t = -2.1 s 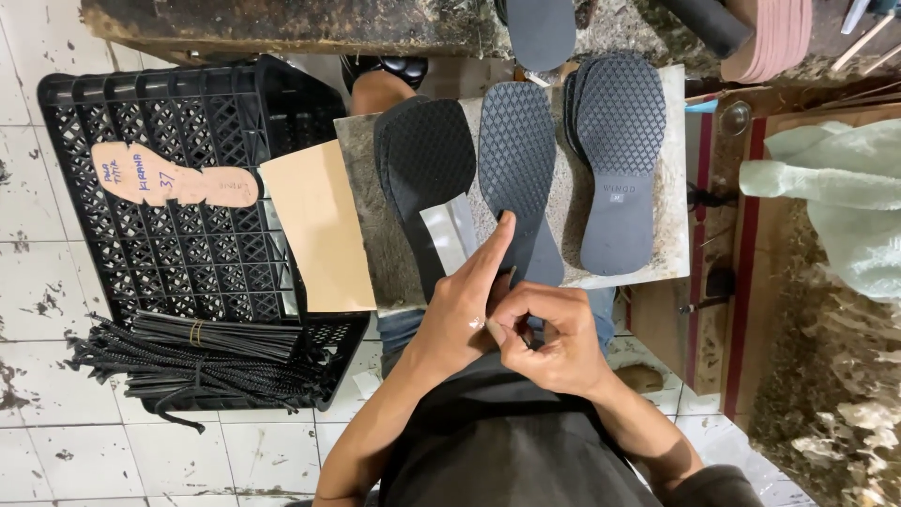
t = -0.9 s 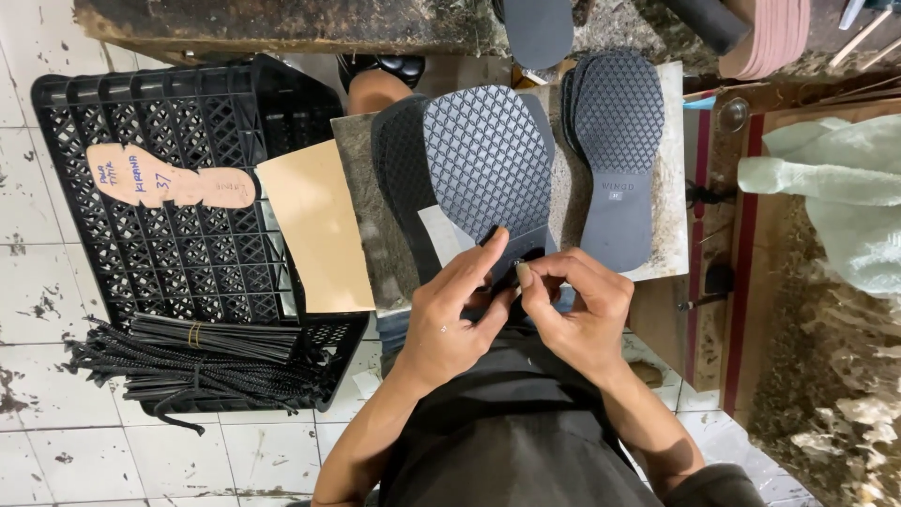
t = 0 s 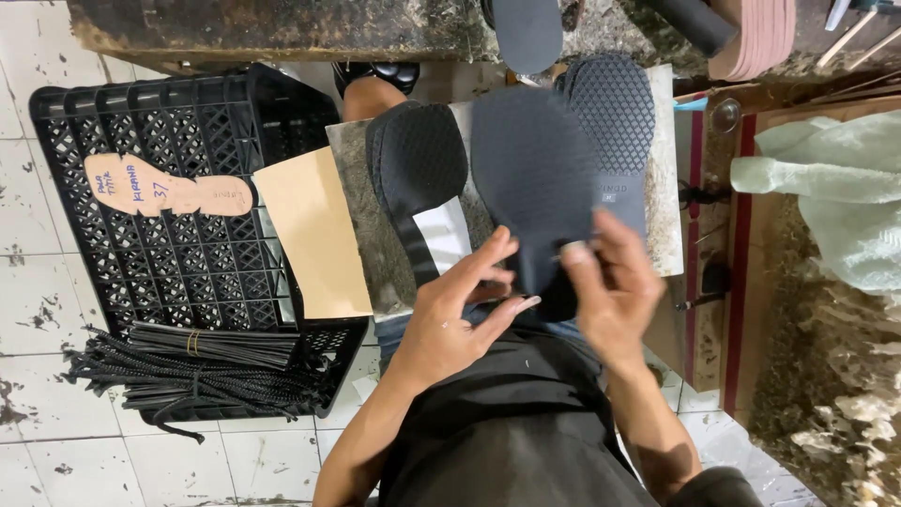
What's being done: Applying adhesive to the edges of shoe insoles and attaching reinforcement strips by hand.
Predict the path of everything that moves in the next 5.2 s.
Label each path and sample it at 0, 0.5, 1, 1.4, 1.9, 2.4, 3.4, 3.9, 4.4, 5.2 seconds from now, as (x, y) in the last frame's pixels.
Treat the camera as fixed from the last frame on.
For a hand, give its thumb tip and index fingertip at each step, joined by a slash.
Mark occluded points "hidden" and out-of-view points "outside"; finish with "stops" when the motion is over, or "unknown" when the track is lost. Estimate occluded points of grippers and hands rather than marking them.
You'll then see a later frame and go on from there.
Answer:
dark gray textured shoe sole: (536, 197) (612, 164) (612, 164) (612, 164) (612, 164) (612, 164) (612, 164) (612, 164) hidden hidden
dark gray textured shoe sole: (518, 169) (512, 181) (512, 195) (482, 188) (482, 180) (473, 186) (470, 204) (453, 196) (613, 165) (612, 165)
small white sticker sheet: (443, 234) (443, 234) (443, 234) (443, 234) (443, 234) (443, 234) (443, 234) (443, 234) (443, 241) (468, 269)
left hand: (523, 300)/(504, 229) (489, 277)/(487, 233) (535, 331)/(524, 235) (499, 280)/(474, 208) (482, 288)/(507, 217) (486, 285)/(473, 212) (509, 298)/(497, 232) (512, 305)/(448, 203) (416, 235)/(399, 209) (462, 267)/(457, 239)
right hand: (579, 247)/(602, 212) (507, 264)/(524, 217) (524, 290)/(536, 259) (492, 321)/(492, 303) (483, 324)/(482, 325) (531, 294)/(526, 294) (522, 272)/(511, 269) (535, 258)/(533, 225) (630, 235)/(639, 211) (489, 274)/(484, 248)

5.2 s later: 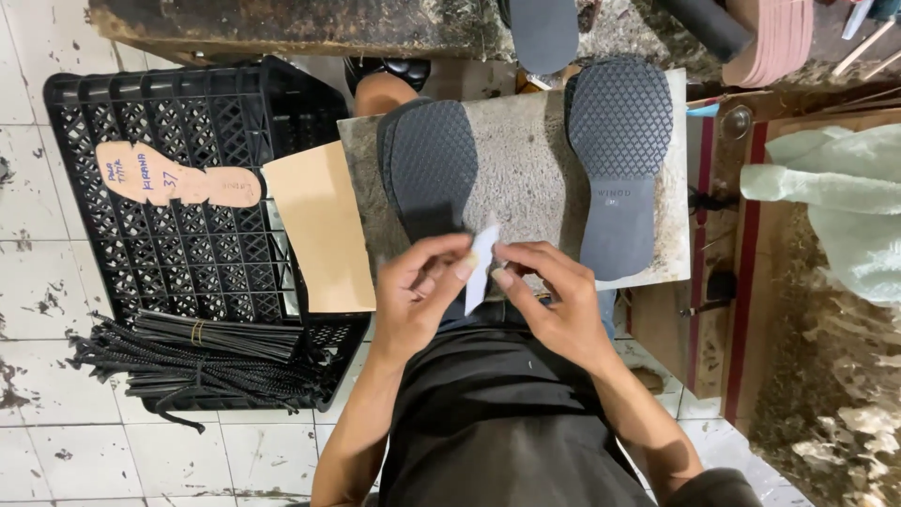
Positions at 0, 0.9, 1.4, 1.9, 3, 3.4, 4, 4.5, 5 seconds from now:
small white sticker sheet: (480, 268) (506, 282) (525, 315) (521, 316) (520, 317) (524, 318) (524, 315) stops
left hand: (472, 266)/(468, 238) (501, 292)/(510, 281) (514, 307)/(523, 284) (514, 309)/(511, 291) (512, 315)/(515, 286) (516, 316)/(515, 284) (516, 319)/(517, 286) (514, 318)/(516, 285) (504, 311)/(506, 279)
right hand: (499, 274)/(495, 247) (507, 290)/(509, 273) (520, 288)/(522, 287) (525, 278)/(515, 291) (533, 273)/(518, 289) (533, 264)/(520, 286) (527, 272)/(521, 290) (526, 285)/(520, 288) (528, 287)/(520, 281)

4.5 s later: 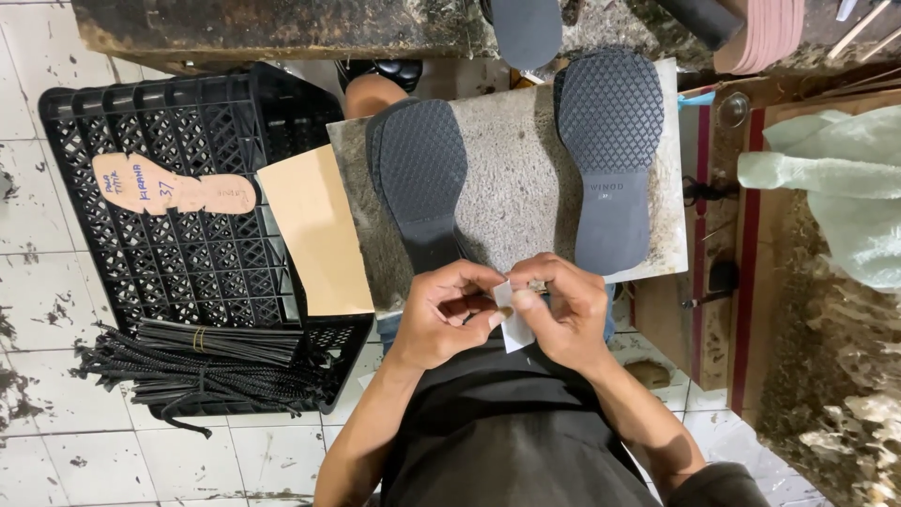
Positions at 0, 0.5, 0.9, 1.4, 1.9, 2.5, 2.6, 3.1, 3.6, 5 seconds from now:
small white sticker sheet: (512, 314) (509, 310) (507, 298) (514, 303) (514, 331) (505, 311) (502, 298) (502, 288) (515, 289) (504, 297)
left hand: (504, 317)/(505, 284) (493, 310)/(495, 278) (498, 299)/(512, 285) (501, 324)/(511, 299) (503, 323)/(508, 307) (498, 308)/(504, 276) (495, 295)/(508, 259) (515, 293)/(520, 254) (495, 304)/(479, 240) (504, 299)/(481, 255)
right hand: (513, 284)/(508, 287) (514, 287)/(506, 280) (507, 290)/(512, 285) (506, 317)/(518, 291) (528, 286)/(513, 300) (537, 275)/(532, 285) (537, 278)/(534, 285) (497, 314)/(498, 281) (535, 268)/(537, 245) (531, 275)/(508, 284)

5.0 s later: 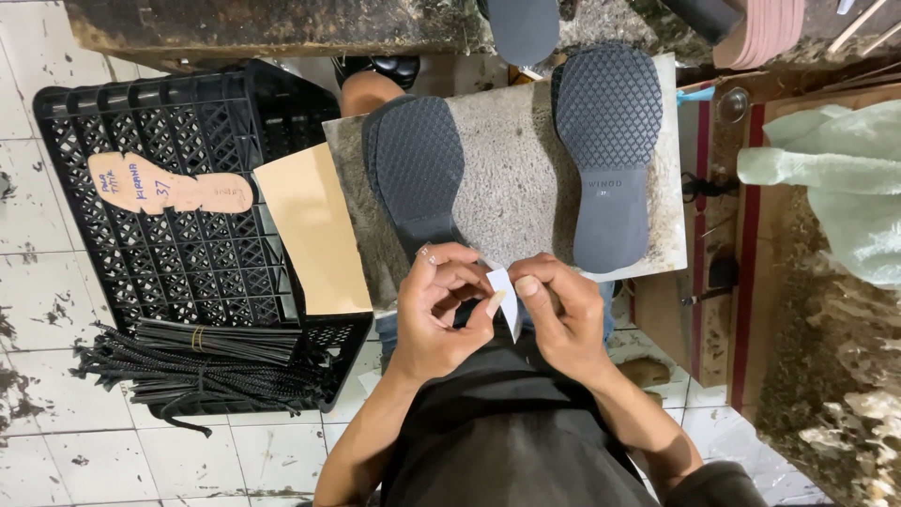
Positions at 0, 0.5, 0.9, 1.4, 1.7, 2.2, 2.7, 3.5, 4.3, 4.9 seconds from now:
left hand: (502, 298)/(479, 255) (498, 306)/(477, 254) (494, 301)/(474, 256) (490, 297)/(474, 245) (495, 303)/(482, 248) (499, 306)/(488, 251) (497, 303)/(490, 252) (498, 313)/(497, 285) (495, 309)/(501, 290) (487, 306)/(506, 284)
right hand: (530, 275)/(507, 283) (524, 278)/(508, 291) (517, 283)/(501, 290) (521, 279)/(501, 295) (514, 276)/(509, 297) (516, 275)/(512, 300) (509, 278)/(509, 300) (507, 283)/(506, 296) (518, 295)/(510, 298) (525, 284)/(525, 297)

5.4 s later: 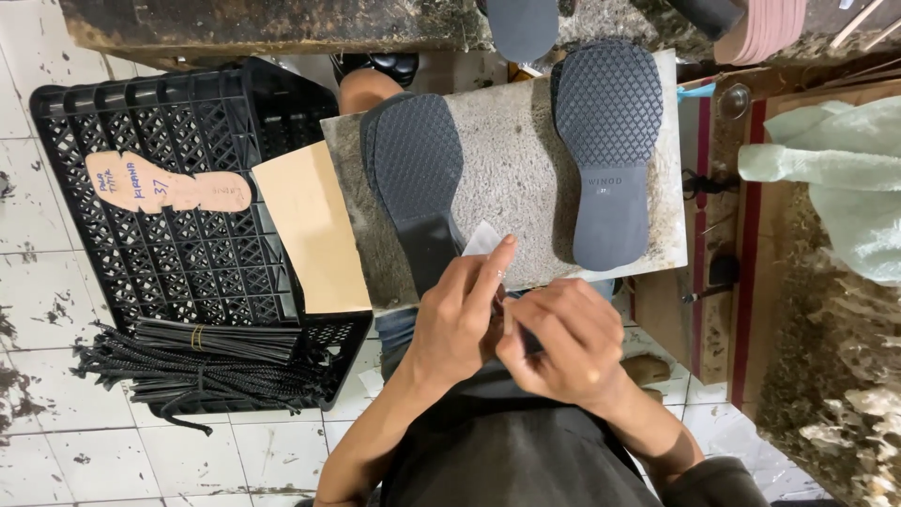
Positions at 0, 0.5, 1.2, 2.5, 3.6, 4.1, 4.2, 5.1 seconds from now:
small white sticker sheet: (484, 244) (486, 243) (505, 279) (503, 263) (498, 269) (497, 276) (496, 277) (497, 254)
left hand: (494, 293)/(513, 244) (504, 295)/(518, 242) (497, 305)/(492, 245) (498, 285)/(507, 223) (493, 291)/(468, 231) (495, 293)/(472, 223) (494, 291)/(469, 222) (487, 277)/(472, 215)
right hand: (510, 312)/(509, 312) (520, 310)/(515, 314) (536, 290)/(523, 283) (489, 337)/(486, 323) (502, 286)/(510, 281) (519, 265)/(511, 285) (525, 263)/(509, 284) (532, 275)/(522, 284)

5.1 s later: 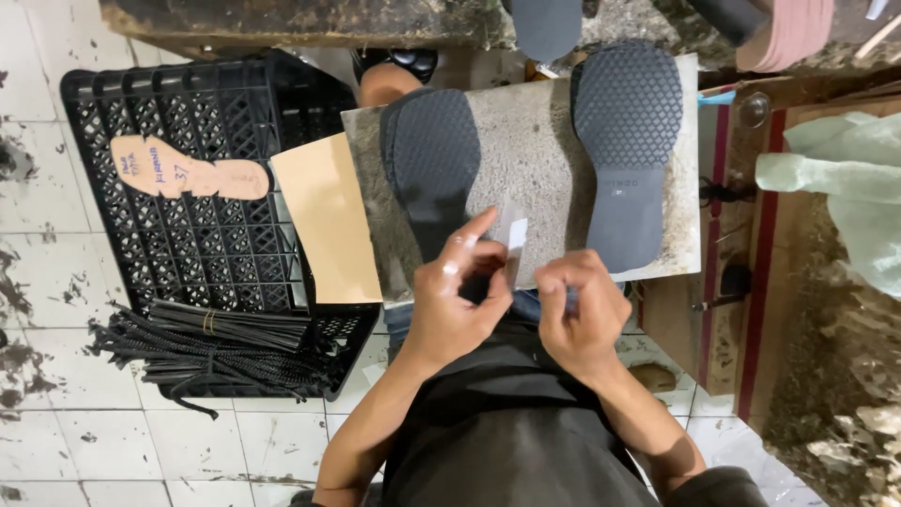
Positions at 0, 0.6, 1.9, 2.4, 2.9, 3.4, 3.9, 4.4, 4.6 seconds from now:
small white sticker sheet: (514, 248) (502, 224) (509, 281) (512, 283) (510, 286) (514, 287) (509, 287) (511, 256) (510, 244)
left hand: (502, 270)/(491, 207) (496, 258)/(485, 193) (504, 300)/(475, 226) (505, 293)/(486, 218) (505, 294)/(483, 219) (508, 293)/(490, 225) (505, 291)/(497, 228) (514, 295)/(532, 243) (511, 284)/(524, 224)
right hand: (548, 269)/(537, 279) (473, 327)/(486, 310) (513, 285)/(522, 283) (553, 265)/(520, 291) (537, 270)/(526, 297) (549, 269)/(530, 293) (537, 264)/(522, 280) (537, 291)/(537, 287) (496, 323)/(502, 316)

